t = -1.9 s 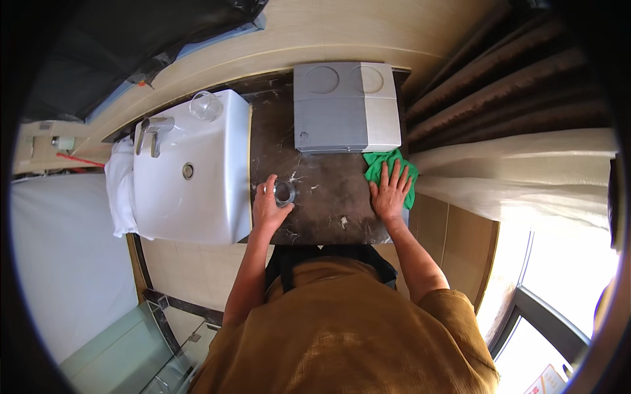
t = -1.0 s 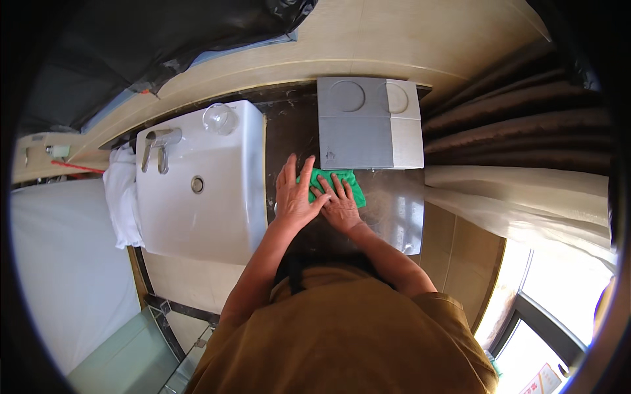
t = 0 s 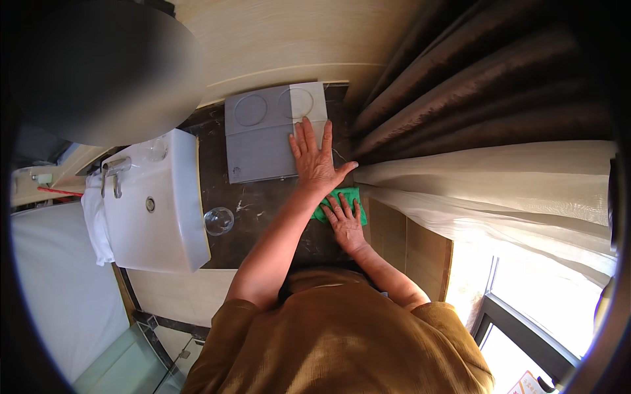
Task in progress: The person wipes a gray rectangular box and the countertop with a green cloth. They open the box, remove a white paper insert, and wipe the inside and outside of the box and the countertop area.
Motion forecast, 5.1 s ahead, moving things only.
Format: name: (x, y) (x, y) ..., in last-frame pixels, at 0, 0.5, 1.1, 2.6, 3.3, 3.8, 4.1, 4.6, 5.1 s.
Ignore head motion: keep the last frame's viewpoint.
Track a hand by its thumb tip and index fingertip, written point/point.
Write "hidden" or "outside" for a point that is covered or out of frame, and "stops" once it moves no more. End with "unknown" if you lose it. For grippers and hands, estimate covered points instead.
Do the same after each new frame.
green cloth: (340, 206) (342, 181) (336, 122) (285, 171) (275, 138) (284, 179) (284, 210) (253, 171) (245, 185)
gray and white rectangular box: (277, 133) (276, 141) (275, 153) (270, 183) (275, 185) (278, 181) stops
left hand: (351, 164)/(329, 121) (324, 179)/(315, 141) (307, 208)/(309, 172) (291, 204)/(261, 179) (291, 203)/(263, 179) (278, 227)/(261, 202) (266, 232)/(245, 205) (255, 223)/(231, 191) (233, 208)/(217, 188)
right hand: (335, 221)/(324, 205) (345, 199)/(337, 181) (344, 143)/(337, 126) (302, 189)/(287, 174) (262, 154)/(253, 134) (276, 202)/(265, 182) (276, 228)/(266, 208) (244, 185)/(241, 162) (236, 206)/(228, 183)

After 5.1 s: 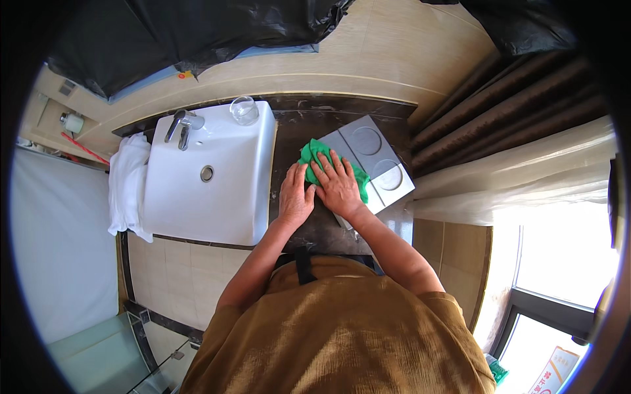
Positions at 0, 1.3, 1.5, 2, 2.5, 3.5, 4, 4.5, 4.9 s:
green cloth: (330, 167) (373, 186) (385, 177) (387, 173) (383, 183) (369, 144) (359, 147) (367, 154) (367, 160)
left hand: (312, 187)/(304, 164) (346, 200)/(346, 174) (355, 200)/(357, 176) (357, 201)/(361, 178) (355, 201)/(357, 179) (365, 195)/(358, 173) stops
right hand: (315, 186)/(315, 162) (369, 208)/(378, 188) (384, 195)/(394, 180) (377, 182)/(381, 167) (382, 201)/(381, 186) (372, 160)/(369, 146) (366, 150)/(360, 139) (368, 167)/(369, 159) (366, 182)/(369, 162)

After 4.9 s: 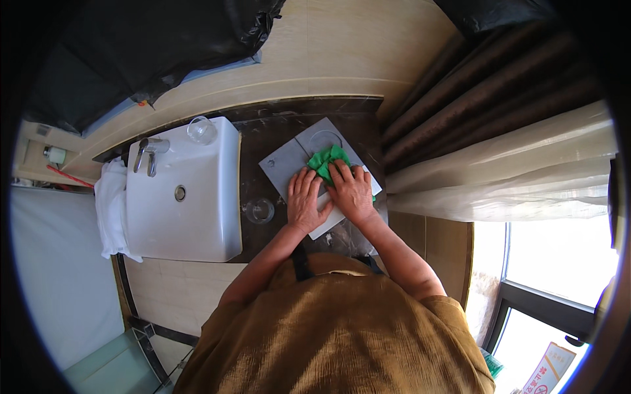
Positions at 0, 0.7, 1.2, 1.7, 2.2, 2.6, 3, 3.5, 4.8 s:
green cloth: (330, 164) (355, 171) (357, 194) (350, 175) (341, 153) (357, 185) (368, 189) (335, 189) (298, 200)
gray and white rectangular box: (320, 176) (318, 174) (314, 183) (315, 182) (315, 186) (312, 187) (321, 186) (326, 184) (325, 179)
left hand: (331, 202)/(320, 178) (334, 219)/(311, 181) (322, 214)/(297, 179) (322, 213)/(296, 180) (308, 205)/(271, 190) (300, 204)/(280, 196) (299, 205)/(289, 198) (286, 201)/(290, 199) (303, 195)/(305, 186)
right hand: (332, 187)/(332, 166) (358, 177)/(369, 160) (358, 202)/(370, 186) (345, 168)/(349, 155) (338, 146)/(338, 140) (356, 171)/(347, 172) (363, 180)/(365, 169) (329, 207)/(338, 176) (299, 219)/(294, 190)

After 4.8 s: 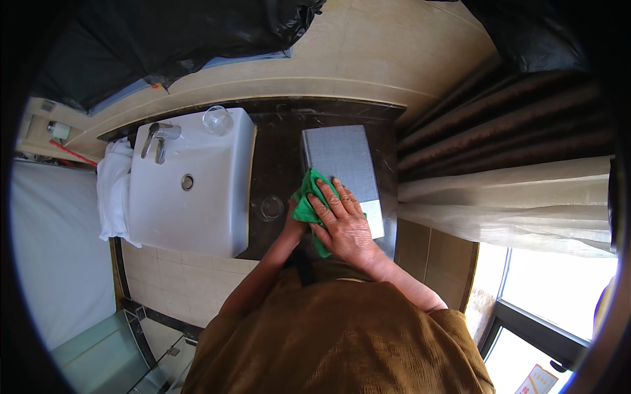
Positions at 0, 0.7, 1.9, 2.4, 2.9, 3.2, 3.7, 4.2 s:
green cloth: (314, 205) (323, 144) (367, 167) (384, 160) (355, 201) (360, 192) (367, 178) (367, 164)
gray and white rectangular box: (341, 184) (341, 186) (356, 176) (351, 174) (341, 173) (337, 175) (339, 178) (331, 173)
left hand: (316, 197)/(318, 188) (315, 182)/(305, 166) (341, 158)/(334, 133) (340, 151)/(334, 130) (328, 151)/(321, 130) (337, 158)/(312, 136) (337, 170)/(313, 138) (338, 168)/(307, 136)
right hand: (313, 224)/(311, 194) (322, 142)/(323, 116) (370, 180)/(376, 157) (388, 164)/(398, 149) (353, 209)/(371, 190) unknown

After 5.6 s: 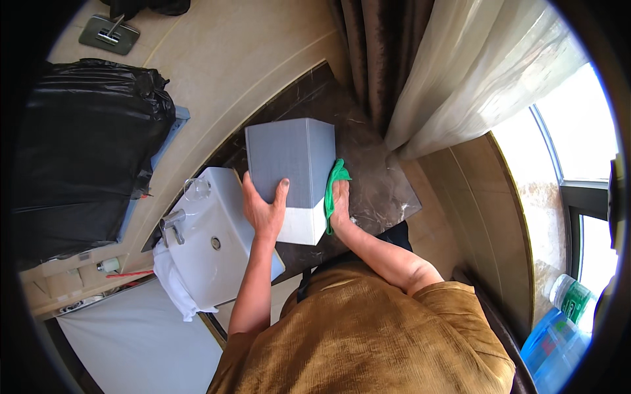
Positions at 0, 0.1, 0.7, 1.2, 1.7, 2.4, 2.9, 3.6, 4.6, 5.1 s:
green cloth: (336, 187) (336, 175) (327, 159) (328, 165) (350, 162) (360, 177) (371, 197) (362, 228) (353, 200) (320, 161)
gray and white rectangular box: (291, 178) (289, 186) (284, 201) (295, 204) (319, 195) (325, 202) (330, 210) (328, 216) (329, 208) (334, 201)
left hand: (288, 179)/(249, 171) (287, 194)/(246, 183) (294, 226)/(248, 213) (310, 235)/(261, 224) (333, 231)/(277, 225) (357, 246)/(302, 242) (364, 263)/(315, 244) (354, 263)/(316, 243) (341, 254)/(315, 228) (350, 251)/(317, 225)
right hand: (335, 178)/(338, 168) (333, 167)/(336, 159) (324, 159)/(328, 139) (331, 169)/(327, 147) (362, 160)/(349, 140) (373, 182)/(355, 153) (386, 202)/(368, 172) (376, 238)/(363, 215) (371, 203)/(345, 189) (329, 155)/(313, 140)

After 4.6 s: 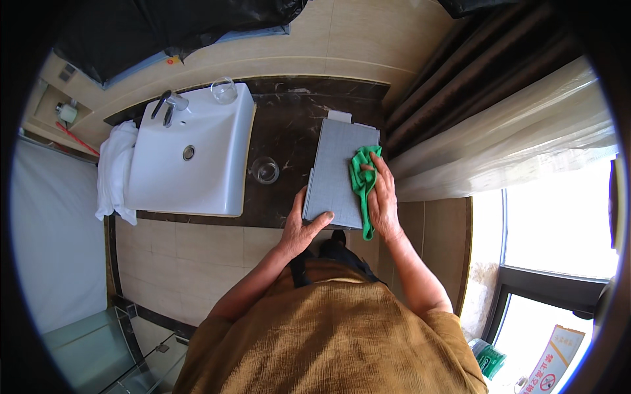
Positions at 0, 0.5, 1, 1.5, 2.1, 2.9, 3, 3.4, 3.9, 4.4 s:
green cloth: (364, 179) (355, 138) (349, 176) (356, 136) (339, 192) (347, 151) (347, 144) (359, 148) (346, 186) (361, 191)
gray and white rectangular box: (342, 173) (347, 172) (347, 170) (347, 175) (345, 167) (346, 173) (346, 172) (344, 174) (324, 169) (322, 169)
left hand: (331, 214)/(312, 186) (340, 216)/(318, 184) (340, 220)/(317, 182) (344, 220)/(319, 182) (332, 228)/(317, 185) (334, 210)/(309, 174) (338, 206)/(312, 172) (321, 190)/(311, 160) (283, 157)/(295, 137) (320, 160)/(310, 132)
right hand: (374, 190)/(365, 167) (365, 139)/(362, 121) (342, 189)/(331, 166) (339, 129)/(330, 112) (321, 208)/(308, 184) (350, 142)/(358, 119) (353, 134)/(361, 115) (365, 141)/(376, 123) (353, 197)/(365, 175) (365, 193)/(376, 179)

